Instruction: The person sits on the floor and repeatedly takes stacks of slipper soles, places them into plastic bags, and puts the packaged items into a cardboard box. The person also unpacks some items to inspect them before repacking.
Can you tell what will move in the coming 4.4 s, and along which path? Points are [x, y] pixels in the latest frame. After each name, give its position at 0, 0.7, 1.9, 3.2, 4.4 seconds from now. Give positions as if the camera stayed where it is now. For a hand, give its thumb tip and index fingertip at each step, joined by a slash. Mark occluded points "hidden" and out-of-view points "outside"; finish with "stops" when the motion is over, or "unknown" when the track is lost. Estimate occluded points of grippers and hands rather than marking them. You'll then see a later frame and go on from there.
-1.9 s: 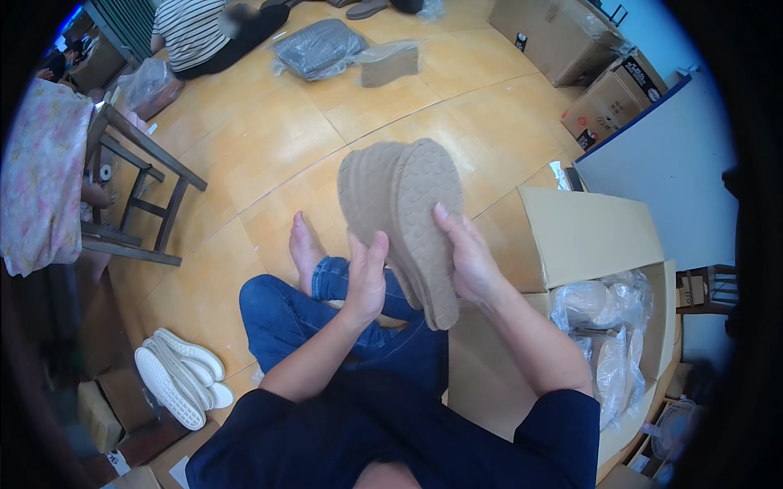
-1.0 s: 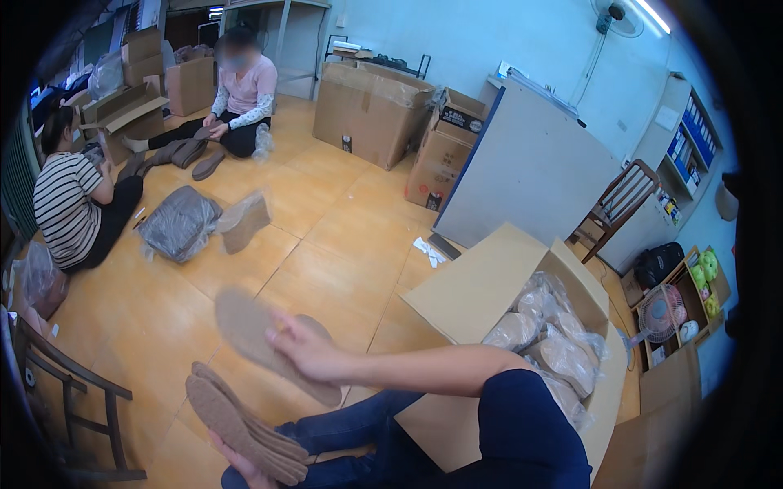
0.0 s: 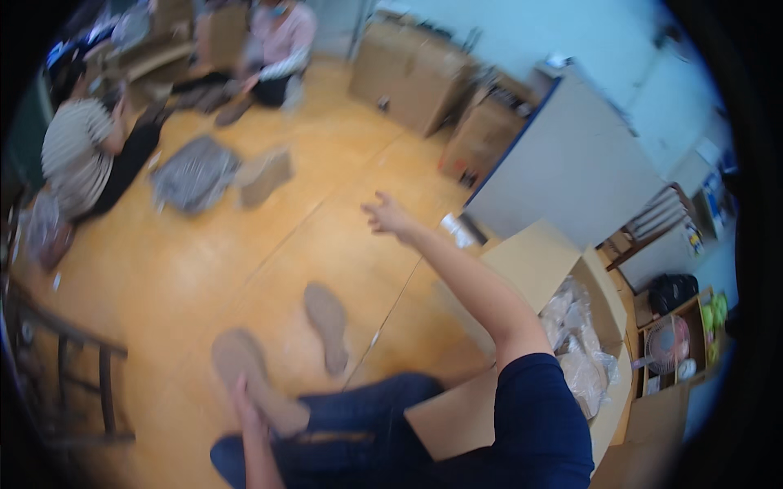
stack of brown insoles: [254, 381] [274, 334] [279, 336] [296, 346] [343, 396]
small stack of brown insoles: [327, 324] [314, 324] [300, 327] hidden hidden
left hand: [240, 377]/[240, 365] [285, 340]/[251, 318] [305, 349]/[266, 312] [297, 376]/[279, 322] [313, 452]/[286, 370]
right hand: [365, 201]/[381, 191] [312, 325]/[341, 315] [308, 327]/[305, 327] [325, 306]/[311, 308] [374, 420]/[319, 352]

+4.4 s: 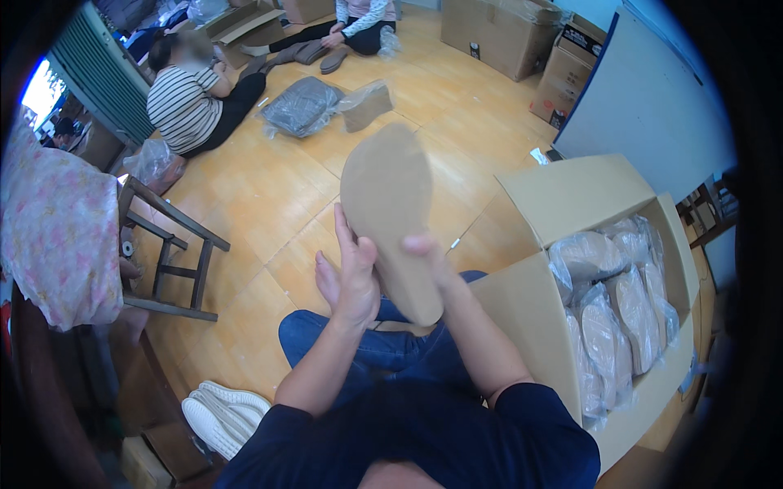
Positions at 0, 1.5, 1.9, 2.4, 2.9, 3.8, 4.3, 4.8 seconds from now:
stack of brown insoles: [391, 220] [468, 239] [482, 257] [478, 266] [468, 265] [467, 279] [449, 282] [387, 295]
clear plastic bag: hidden [306, 224] [348, 283] [340, 282] [369, 206] [332, 275] [325, 255] [383, 234]
left hand: [350, 238]/[354, 202] [291, 259]/[290, 254] [333, 300]/[331, 291] [362, 271]/[369, 258] [326, 225]/[341, 226] [305, 293]/[300, 285] [305, 251]/[301, 252] [363, 233]/[357, 232]
right hand: [409, 238]/[383, 197] [515, 242]/[482, 212] [525, 262]/[492, 232] [525, 269]/[487, 245] [513, 275]/[470, 246] [509, 283]/[470, 261] [480, 286]/[443, 268] [401, 328]/[398, 278]

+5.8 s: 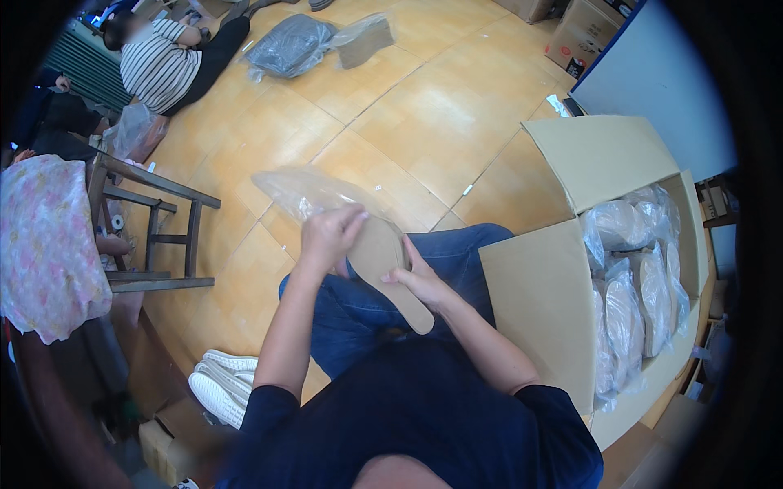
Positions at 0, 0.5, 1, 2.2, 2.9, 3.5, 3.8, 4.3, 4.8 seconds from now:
stack of brown insoles: [385, 267] [377, 275] [372, 276] [365, 294] [357, 296] [364, 289] [365, 288] [385, 286] [376, 282]
clear plastic bag: [316, 196] [314, 205] [306, 215] [306, 240] [310, 243] [297, 242] [296, 241] [296, 241] [299, 228]
left hand: [365, 216]/[362, 208] [338, 234]/[331, 222] [331, 249]/[325, 226] [302, 264]/[280, 256] [296, 269]/[286, 242] [317, 280]/[318, 238] [312, 275]/[321, 241] [352, 286]/[357, 267] [327, 263]/[339, 248]
right hand: [385, 278]/[404, 237] [376, 283]/[391, 237] [375, 296]/[385, 238] [386, 319]/[370, 253] [381, 324]/[362, 255] [377, 308]/[373, 254] [379, 304]/[378, 255] [380, 289]/[387, 254] [379, 289]/[368, 263]

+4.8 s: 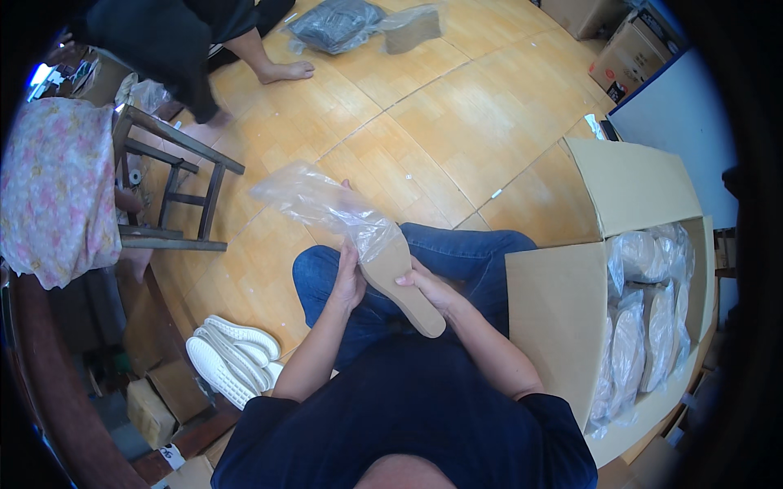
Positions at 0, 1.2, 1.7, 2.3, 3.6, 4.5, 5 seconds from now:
stack of brown insoles: [395, 271] [410, 251] [371, 267] [369, 295] [386, 290] [400, 214] [411, 168]
clear plastic bag: [324, 205] [359, 205] [332, 216] [345, 216] [386, 224] [412, 194] [411, 171]
left hand: [349, 244]/[362, 231] [367, 227]/[362, 218] [325, 248]/[355, 233] [313, 267]/[350, 242] [341, 252]/[368, 243] [370, 203]/[363, 190] [357, 160]/[360, 164]
right hand: [398, 279]/[390, 251] [410, 266]/[422, 227] [360, 288]/[399, 232] [381, 223]/[392, 198] [400, 269]/[408, 250] [434, 201]/[429, 205] [459, 171]/[452, 167]

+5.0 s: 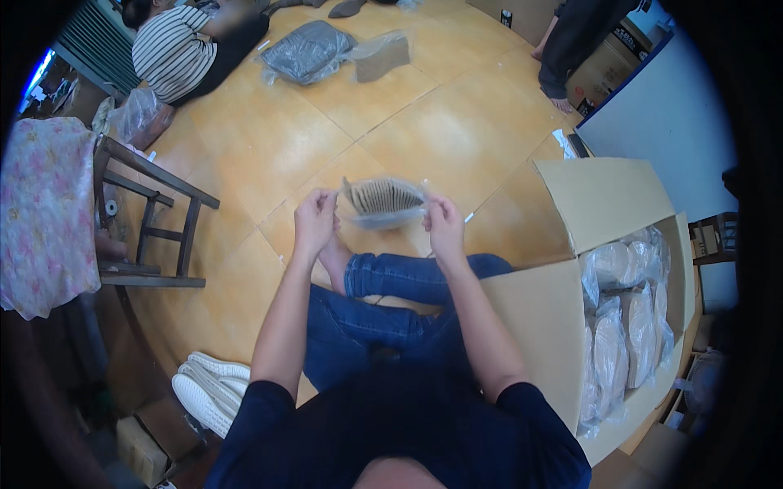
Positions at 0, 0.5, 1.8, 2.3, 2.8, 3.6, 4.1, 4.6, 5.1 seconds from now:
stack of brown insoles: [385, 200] [390, 223] [387, 253] [379, 242] [381, 254] [348, 229] [355, 306] [374, 321] [376, 308]
clear plastic bag: [385, 204] [390, 226] [387, 262] [377, 252] [378, 263] [336, 222] [360, 296] [377, 307] [376, 296]
left hand: [332, 195]/[335, 198] [337, 200]/[339, 204] [363, 319]/[362, 313] [363, 253]/[361, 247] [357, 274]/[372, 276] [322, 268]/[330, 237] [374, 263]/[404, 265] [388, 287]/[413, 289] [385, 286]/[406, 290]
right hand: [432, 201]/[424, 197] [434, 217]/[425, 214] [405, 286]/[428, 266] [381, 271]/[393, 252] [387, 278]/[390, 274] [388, 327]/[380, 265] [389, 260]/[381, 243] [625, 249]/[631, 239] [624, 244]/[605, 239]

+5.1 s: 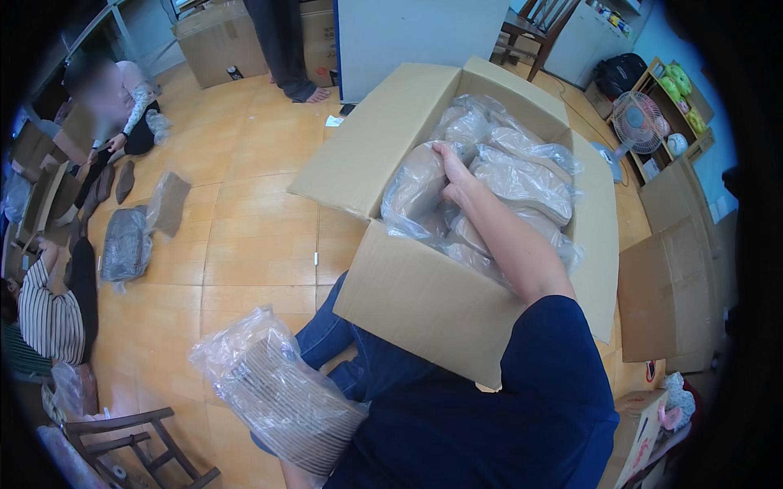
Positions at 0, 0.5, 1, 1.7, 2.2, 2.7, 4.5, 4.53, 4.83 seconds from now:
stack of brown insoles: [288, 397] [303, 310] [448, 160] [427, 189] [428, 204] [422, 197] [430, 201] stops
clear plastic bag: [279, 390] [300, 298] [449, 155] [428, 184] [428, 204] [422, 197] [430, 201] stops
left hand: [276, 379]/[296, 366] [305, 232]/[334, 228] [444, 97]/[461, 123] [466, 155]/[450, 150] [472, 191]/[449, 183] [450, 226]/[436, 190] [436, 247]/[423, 218] [436, 247]/[423, 218] [447, 233]/[434, 206]
right hand: [434, 143]/[419, 158] [384, 273]/[396, 189] [472, 180]/[483, 176] [451, 202]/[454, 208] [478, 139]/[479, 136] [457, 146]/[458, 146] [453, 147]/[450, 144] [455, 151]/[453, 147] [464, 162]/[456, 165]

